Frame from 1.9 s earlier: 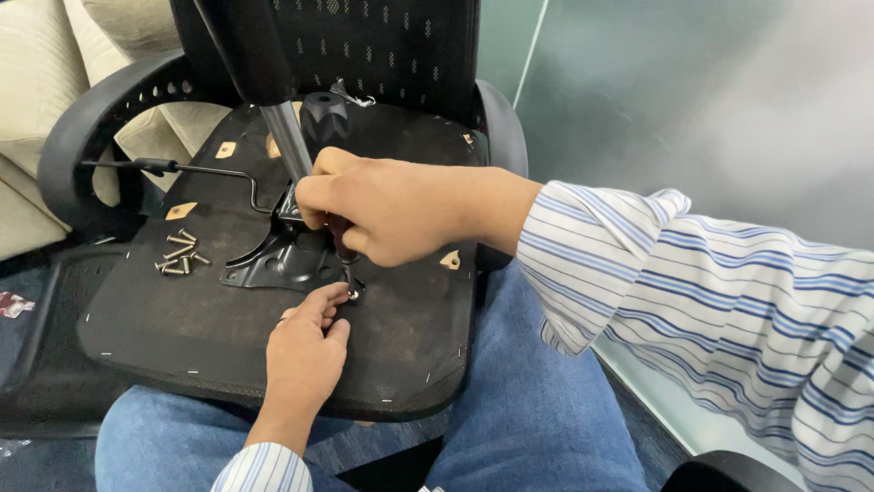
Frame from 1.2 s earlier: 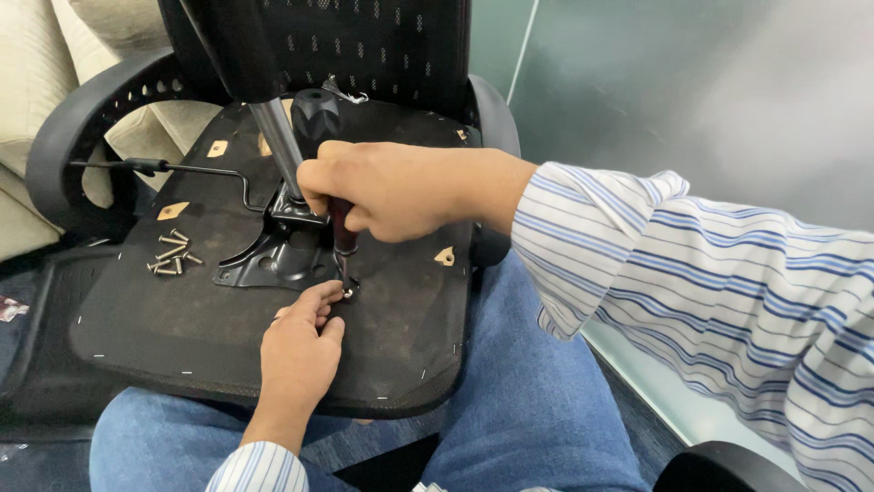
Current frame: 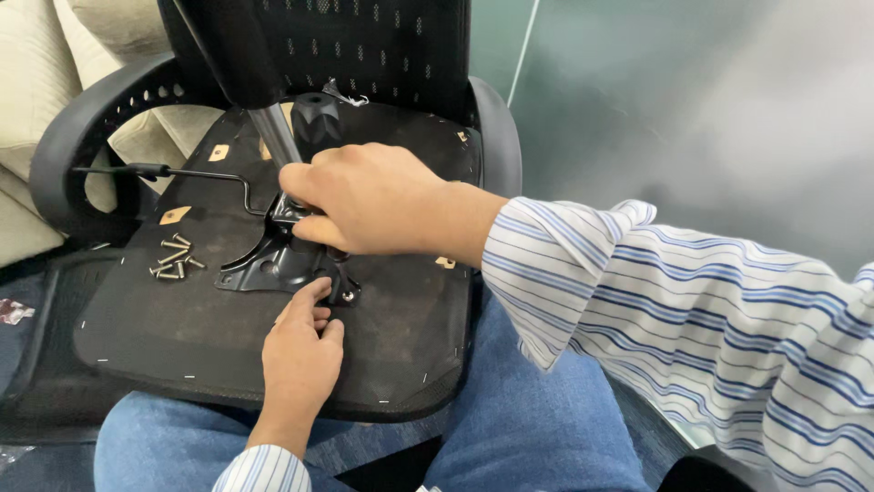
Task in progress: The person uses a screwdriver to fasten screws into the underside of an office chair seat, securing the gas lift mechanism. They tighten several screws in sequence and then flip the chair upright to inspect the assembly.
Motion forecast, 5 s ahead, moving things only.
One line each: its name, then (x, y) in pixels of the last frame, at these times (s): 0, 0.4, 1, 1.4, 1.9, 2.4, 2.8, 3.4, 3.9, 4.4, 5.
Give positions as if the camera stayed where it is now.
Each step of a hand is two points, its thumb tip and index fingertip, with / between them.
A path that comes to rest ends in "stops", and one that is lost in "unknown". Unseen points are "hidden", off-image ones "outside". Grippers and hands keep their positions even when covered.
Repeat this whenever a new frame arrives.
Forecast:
red and black screwdriver: (339, 257) (345, 246) (342, 265) (340, 277) (333, 252) (333, 264) (325, 257) (336, 257) (335, 250) (336, 246) (336, 242)
left hand: (336, 323)/(324, 281) (336, 322)/(328, 283) (342, 316)/(335, 292) (344, 317)/(335, 292) (345, 319)/(335, 293) (345, 321)/(337, 293) (347, 324)/(338, 296) (346, 323)/(337, 295) (346, 322)/(337, 294) (344, 323)/(333, 292) (342, 323)/(329, 290)
right hand: (306, 233)/(320, 200) (352, 238)/(327, 216) (325, 257)/(338, 212) (309, 252)/(312, 212) (315, 239)/(315, 209) (316, 246)/(317, 217) (319, 249)/(289, 232) (324, 249)/(312, 217) (345, 242)/(310, 223) (311, 257)/(300, 221) (329, 240)/(307, 209)

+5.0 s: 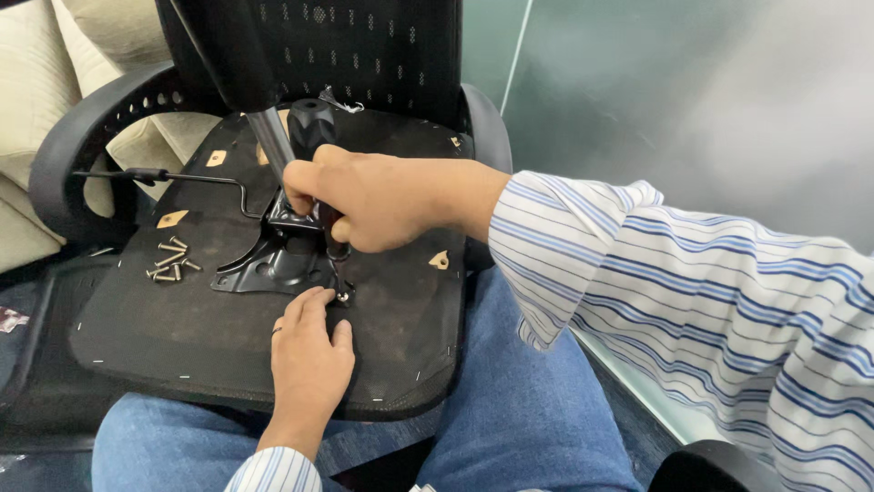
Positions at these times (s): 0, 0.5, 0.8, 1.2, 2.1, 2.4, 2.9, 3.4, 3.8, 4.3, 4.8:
red and black screwdriver: (336, 243) (334, 245) (336, 256) hidden hidden (341, 244) (339, 259) (340, 261) (343, 248) (338, 255) (342, 276)
right hand: (329, 241)/(307, 210) (322, 236)/(300, 203) (318, 234)/(321, 194) (308, 255)/(291, 229) (304, 249)/(297, 208) (343, 229)/(323, 193) (320, 242)/(332, 203) (328, 252)/(331, 211) (347, 241)/(322, 212) (324, 243)/(323, 201) (321, 248)/(317, 208)

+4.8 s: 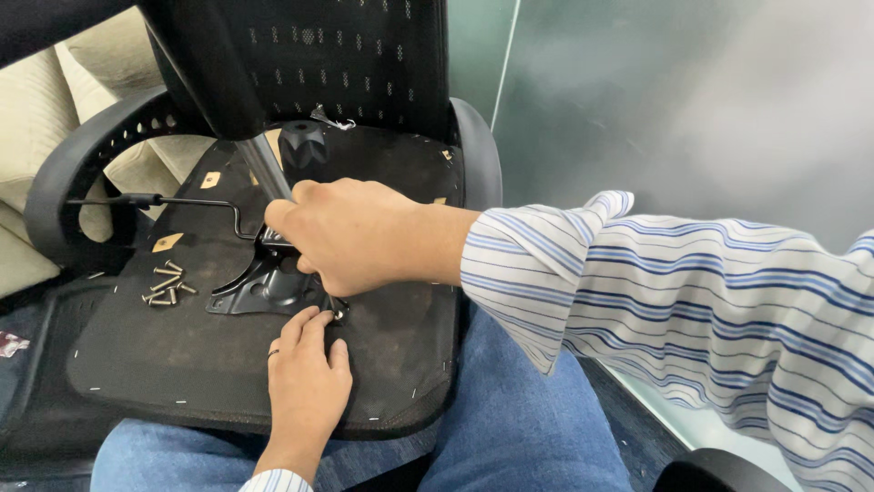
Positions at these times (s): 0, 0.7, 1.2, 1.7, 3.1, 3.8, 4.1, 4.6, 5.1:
red and black screwdriver: (332, 298) (329, 288) (321, 284) (332, 302) (328, 273) (330, 284) (325, 282) (331, 304) (333, 306)
right hand: (310, 272)/(304, 232) (314, 268)/(310, 231) (310, 274)/(284, 242) (301, 258)/(300, 225) (333, 266)/(320, 239) (328, 259)/(330, 234) (316, 276)/(291, 248) (294, 270)/(303, 259) (292, 273)/(310, 250)

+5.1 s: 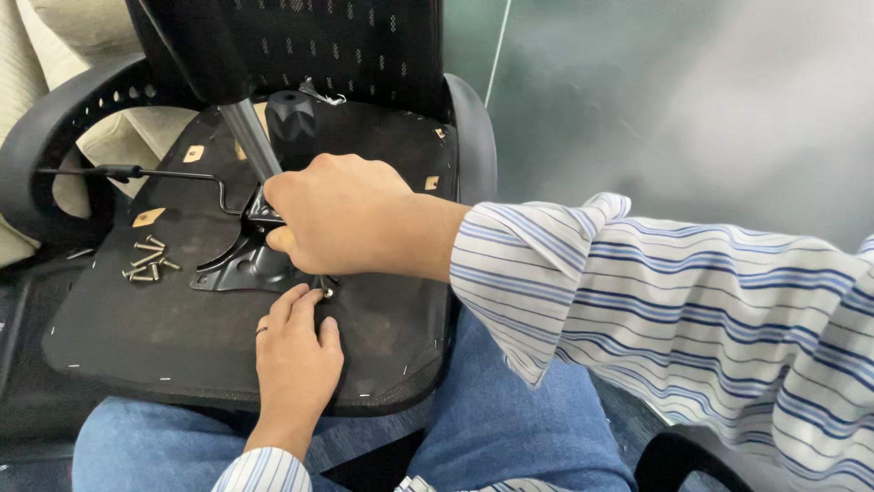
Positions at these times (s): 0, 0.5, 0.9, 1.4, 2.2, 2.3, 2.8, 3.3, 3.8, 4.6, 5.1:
red and black screwdriver: (322, 280) (336, 268) (348, 259) (375, 253) (397, 224) (400, 212) (401, 157) (388, 169) (337, 250) (288, 295) (297, 289)
black mesh office chair: (275, 210) (275, 210) (275, 210) (275, 210) (275, 210) (275, 210) (266, 208) (252, 215) (214, 199) (184, 214) (179, 229)
metal screw: (328, 292) (215, 300) (93, 309) stops
left hand: (329, 323)/(315, 295) (331, 327)/(314, 302) (325, 315)/(313, 292) (176, 273)/(168, 246) (149, 289)/(139, 286) (158, 290)/(155, 288) (211, 337)/(193, 343) (191, 388)/(198, 379) (253, 315)/(254, 311) (201, 353)/(199, 364) (232, 303)/(236, 296)
right hand: (280, 244)/(299, 221) (272, 247)/(303, 237) (391, 214)/(395, 239) (417, 250)/(418, 269) (436, 275)/(434, 257) (443, 260)/(437, 245) (442, 184)/(442, 157) (431, 209)/(435, 172) (380, 294)/(401, 266) (333, 330)/(353, 307) (322, 333)/(359, 328)

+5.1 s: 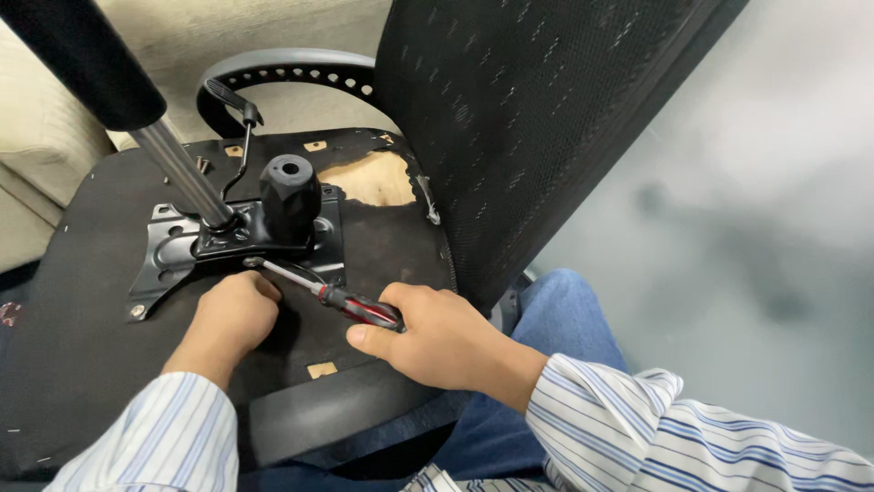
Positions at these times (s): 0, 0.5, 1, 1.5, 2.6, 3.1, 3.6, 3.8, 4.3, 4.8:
red and black screwdriver: (330, 295) (352, 270) (363, 250) (361, 250) (358, 251) (357, 252) (358, 252) (356, 254) (370, 245) (389, 256)
metal screw: hidden hidden hidden (319, 283) (325, 282) (326, 281) (326, 282) (327, 281) (331, 277) (335, 277)
left hand: (268, 304)/(272, 297) (268, 309)/(251, 293) (276, 297)/(265, 288) (320, 265)/(318, 262) (322, 274)/(325, 268) (325, 274)/(327, 267) (326, 273)/(327, 267) (325, 274)/(328, 270) (330, 278)/(328, 273) (333, 281)/(324, 259)
right hand: (353, 339)/(388, 335) (375, 301)/(388, 312) (380, 292)/(388, 303) (380, 293)/(389, 304) (377, 300)/(391, 297) (377, 302)/(392, 303) (377, 303)/(393, 304) (377, 304)/(393, 302) (389, 292)/(399, 298) (382, 269)/(393, 238)

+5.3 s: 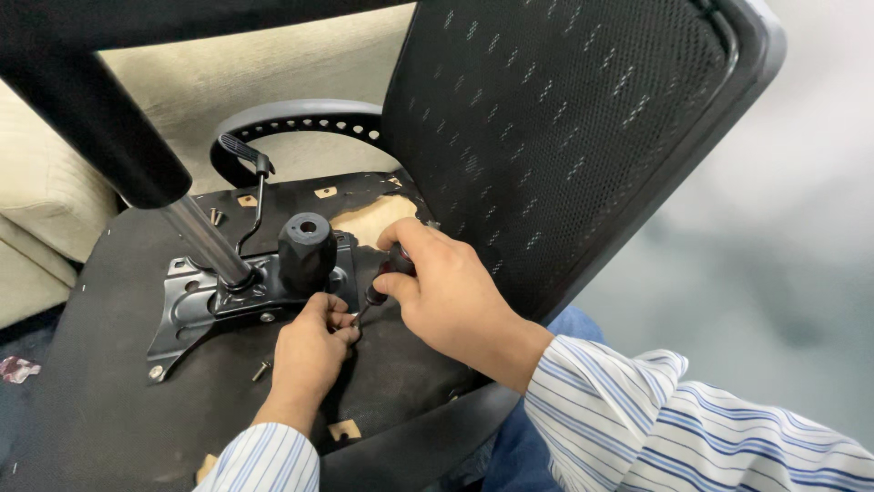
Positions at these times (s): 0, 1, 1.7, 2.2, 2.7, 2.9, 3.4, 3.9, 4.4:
red and black screwdriver: (381, 287) (365, 281) (340, 309) (348, 321) (349, 317) (349, 316) (352, 303) (347, 292) (343, 282)
right hand: (380, 283)/(386, 247) (365, 280)/(352, 246) (325, 297)/(309, 281) (326, 305)/(317, 274) (316, 293)/(316, 269) (322, 289)/(312, 261) (334, 275)/(323, 242) (304, 282)/(308, 259) (333, 263)/(338, 240)

